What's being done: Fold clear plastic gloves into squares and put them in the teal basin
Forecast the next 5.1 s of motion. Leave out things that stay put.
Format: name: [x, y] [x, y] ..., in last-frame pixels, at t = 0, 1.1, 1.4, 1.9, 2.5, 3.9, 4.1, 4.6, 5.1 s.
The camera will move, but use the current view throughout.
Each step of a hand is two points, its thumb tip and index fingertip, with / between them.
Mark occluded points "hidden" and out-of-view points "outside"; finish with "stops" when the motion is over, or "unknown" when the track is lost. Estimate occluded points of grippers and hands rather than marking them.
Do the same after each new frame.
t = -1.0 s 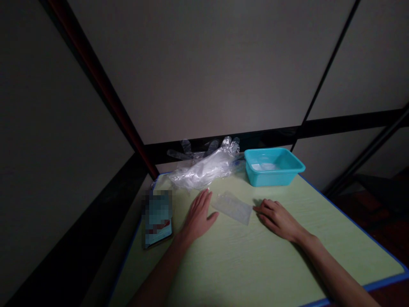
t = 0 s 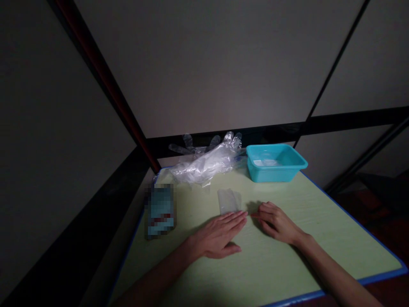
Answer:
left hand: [242, 252]/[250, 222] [244, 260]/[248, 224] [244, 260]/[249, 224] [243, 262]/[246, 232] [244, 264]/[249, 224] [250, 279]/[249, 226] [250, 277]/[249, 226] [242, 256]/[249, 228] [226, 229]/[231, 218]
right hand: [260, 222]/[252, 221] [217, 191]/[211, 196] [217, 180]/[211, 186] [231, 231]/[214, 217] [227, 213]/[213, 197] [251, 208]/[236, 202] [250, 208]/[237, 202] [249, 209]/[239, 205] [246, 229]/[247, 231]

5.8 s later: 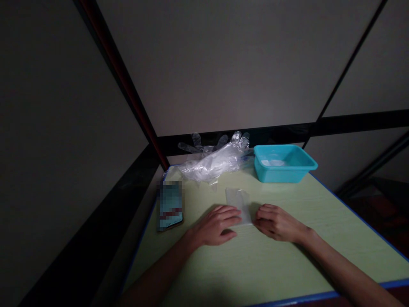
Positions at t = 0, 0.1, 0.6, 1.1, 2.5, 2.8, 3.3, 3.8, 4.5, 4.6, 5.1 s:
right hand: [257, 227]/[259, 230] [259, 229]/[258, 231] [262, 230]/[252, 228] [262, 230]/[252, 228] [252, 222]/[255, 226] [252, 221]/[256, 225] [252, 221]/[256, 225] [254, 221]/[248, 222] [253, 227]/[246, 219] stops

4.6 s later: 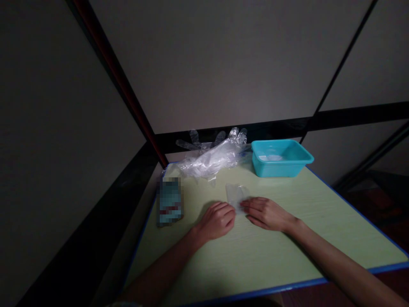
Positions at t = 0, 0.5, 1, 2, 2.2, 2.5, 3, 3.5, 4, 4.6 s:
folded clear plastic glove: [238, 199] [239, 205] [240, 207] [237, 197] [237, 196] [237, 197] stops
left hand: [234, 217]/[235, 220] [237, 223]/[239, 225] [231, 230]/[234, 210] [229, 205]/[221, 186] [229, 205]/[219, 184] [229, 204]/[218, 182] [228, 204]/[218, 182] [229, 204]/[220, 183] [227, 201]/[225, 188] [242, 221]/[237, 197]
right hand: [250, 219]/[243, 214] [251, 221]/[242, 213] [251, 220]/[243, 215] [242, 194]/[247, 199] [243, 194]/[245, 193] [244, 194]/[244, 190] [233, 216]/[230, 191] [233, 222]/[231, 194] stops

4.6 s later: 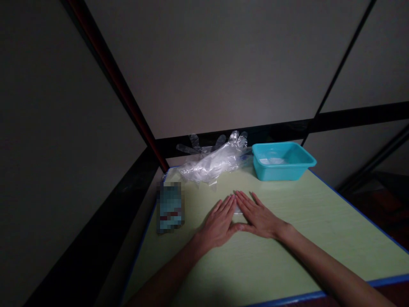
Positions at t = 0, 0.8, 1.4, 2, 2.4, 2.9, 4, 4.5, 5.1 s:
left hand: [244, 227]/[238, 202] [245, 229]/[238, 202] [233, 220]/[232, 197] [233, 220]/[235, 200] [233, 211]/[232, 213] [233, 207]/[233, 208] [232, 208]/[231, 200] [236, 207]/[237, 204] [236, 207]/[235, 200]
right hand: [237, 229]/[234, 198] [240, 230]/[235, 199] [249, 215]/[240, 208] [249, 212]/[243, 211] [248, 205]/[249, 207] [242, 204]/[244, 199] [240, 207]/[238, 204] [241, 207]/[240, 200] [240, 206]/[238, 200]

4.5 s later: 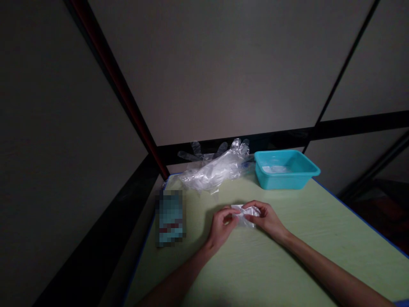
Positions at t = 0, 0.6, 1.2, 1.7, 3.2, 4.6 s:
left hand: [240, 218]/[241, 214] [240, 218]/[238, 210] [240, 217]/[236, 204] [239, 218]/[235, 201] [234, 215]/[226, 194] [236, 215]/[219, 192]
right hand: [245, 218]/[244, 210] [244, 216]/[242, 210] [245, 216]/[240, 204] [245, 216]/[240, 203] [250, 203]/[243, 201] [246, 209]/[240, 201]

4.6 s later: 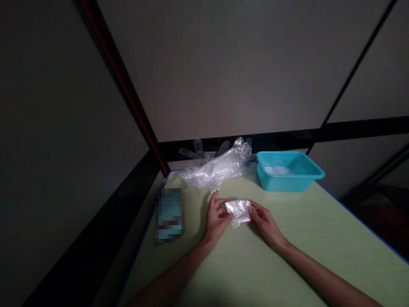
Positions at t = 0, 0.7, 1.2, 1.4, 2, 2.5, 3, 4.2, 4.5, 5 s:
folded clear plastic glove: [238, 212] [237, 217] [237, 220] [238, 220] [238, 219] [243, 209] [240, 208] [251, 199] [269, 172] [275, 154]
left hand: [235, 215]/[219, 191] [238, 218]/[221, 192] [239, 220]/[223, 191] [239, 222]/[224, 191] [240, 220]/[223, 190] [239, 216]/[227, 197] [236, 214]/[225, 198] [242, 202]/[237, 194] [252, 175]/[252, 178] [263, 165]/[258, 172]
right hand: [247, 209]/[240, 201] [245, 211]/[240, 199] [243, 216]/[237, 213] [243, 216]/[237, 211] [243, 218]/[242, 200] [249, 210]/[251, 194] [248, 211]/[249, 198] [258, 198]/[260, 187] [277, 172]/[278, 162] [281, 152]/[281, 145]

